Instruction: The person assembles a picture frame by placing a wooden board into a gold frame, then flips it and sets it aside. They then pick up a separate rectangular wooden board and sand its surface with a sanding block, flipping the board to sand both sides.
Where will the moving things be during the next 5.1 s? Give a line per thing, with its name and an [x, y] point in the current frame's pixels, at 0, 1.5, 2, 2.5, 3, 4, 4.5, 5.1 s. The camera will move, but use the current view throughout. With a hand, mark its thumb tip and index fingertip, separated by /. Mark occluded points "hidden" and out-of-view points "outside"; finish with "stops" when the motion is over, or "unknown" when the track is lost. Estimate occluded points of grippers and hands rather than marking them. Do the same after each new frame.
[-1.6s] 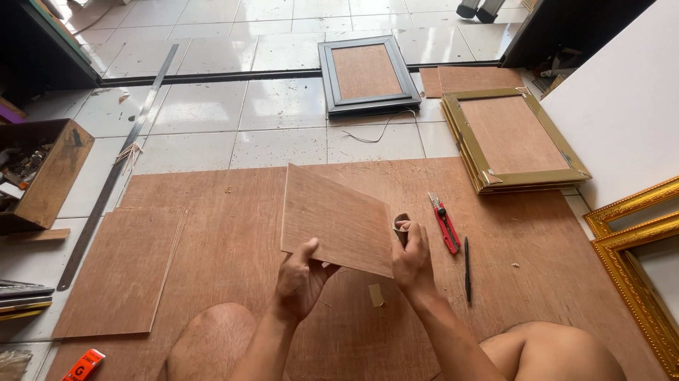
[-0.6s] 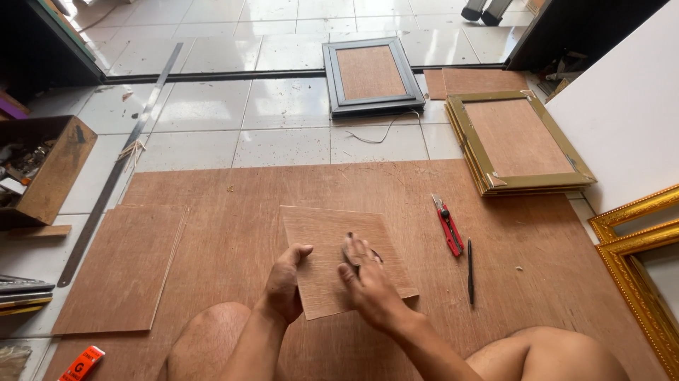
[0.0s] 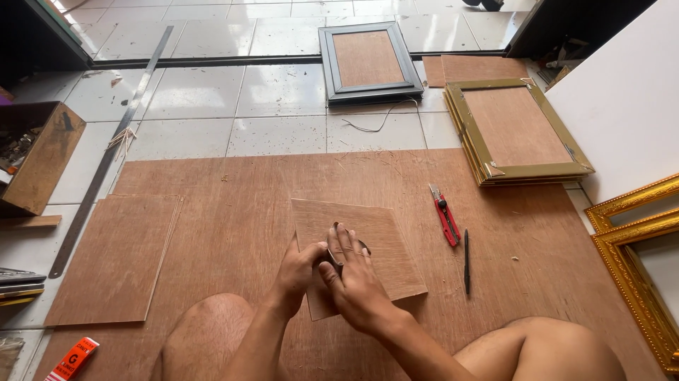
small rectangular plywood board: [355, 254] [351, 261] [352, 261] [350, 261] [349, 258] [332, 241] stops
folded piece of sandpaper: [347, 252] [383, 242] [393, 239] [378, 236] [368, 225] [376, 250] [402, 256] [381, 257]
left hand: [324, 245]/[326, 233] [328, 248]/[318, 232] [330, 249]/[322, 235] [327, 251]/[319, 235] [330, 248]/[324, 233] [308, 225]/[285, 215] [305, 227]/[283, 219] [306, 229]/[285, 221]
right hand: [321, 263]/[331, 229] [364, 241]/[379, 224] [374, 234]/[391, 219] [360, 236]/[374, 216] [354, 226]/[360, 205] [365, 254]/[369, 235] [385, 257]/[396, 244] [362, 254]/[375, 243]

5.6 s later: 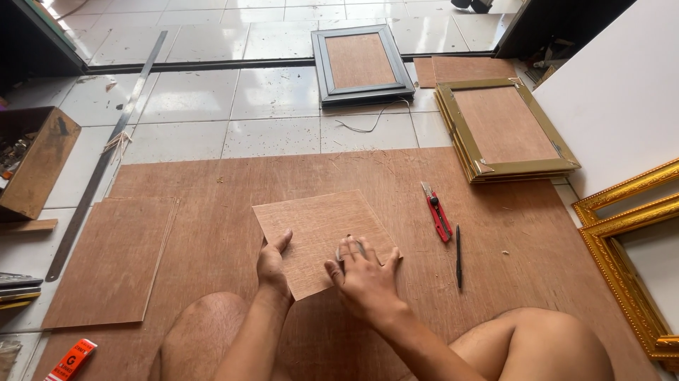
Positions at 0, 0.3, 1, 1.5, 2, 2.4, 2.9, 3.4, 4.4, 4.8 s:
small rectangular plywood board: [321, 239] [320, 238] [321, 234] [329, 238] [347, 248] [349, 248] [348, 252] [356, 250] [359, 251] [363, 252]
folded piece of sandpaper: [351, 252] [369, 235] [341, 234] [343, 232] [370, 220] [350, 221] [361, 214] [406, 203] [406, 199] [397, 200]
left hand: [290, 231]/[297, 227] [289, 230]/[291, 222] [289, 228]/[289, 221] [297, 226]/[299, 224] [317, 234]/[318, 229] [321, 234]/[325, 230] [322, 237]/[323, 232] [328, 240]/[333, 230] [332, 245]/[338, 242] [336, 246]/[342, 245]
right hand: [325, 261]/[342, 241] [346, 238]/[361, 224] [325, 240]/[331, 217] [327, 240]/[334, 218] [355, 221]/[364, 203] [338, 231]/[339, 205] [349, 215]/[354, 193] [399, 197]/[402, 186] [405, 195]/[396, 188] [392, 198]/[382, 194]

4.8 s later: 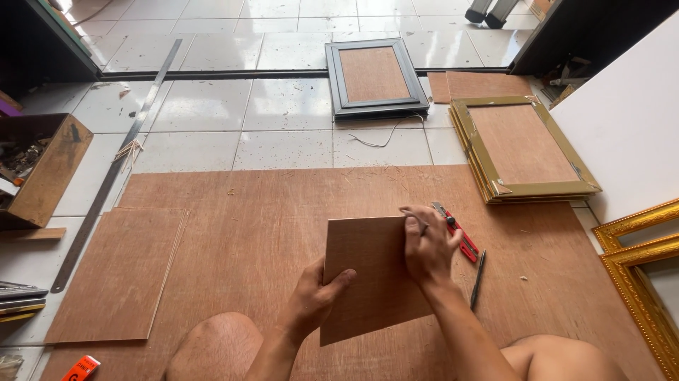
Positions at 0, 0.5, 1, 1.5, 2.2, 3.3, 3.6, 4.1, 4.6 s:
small rectangular plywood board: [382, 275] [401, 275] [387, 276] [353, 262] [340, 246] [324, 251] [325, 253] [323, 248] [321, 254]
folded piece of sandpaper: [416, 220] [413, 223] [434, 221] [408, 247] [363, 267] [399, 279] [380, 273] [354, 191] [385, 303]
left hand: [354, 269]/[360, 267] [371, 272]/[373, 267] [356, 268]/[360, 264] [329, 253]/[326, 252] [295, 233]/[310, 230] [368, 290]/[353, 261] [365, 292]/[352, 258] [367, 287]/[351, 252] [362, 288]/[347, 257]
right hand: [412, 218]/[400, 213] [404, 222]/[390, 213] [431, 216]/[417, 210] [392, 244]/[397, 225] [352, 289]/[340, 261] [399, 313]/[396, 279] [364, 292]/[370, 266] [340, 204]/[346, 188] [372, 325]/[375, 296]

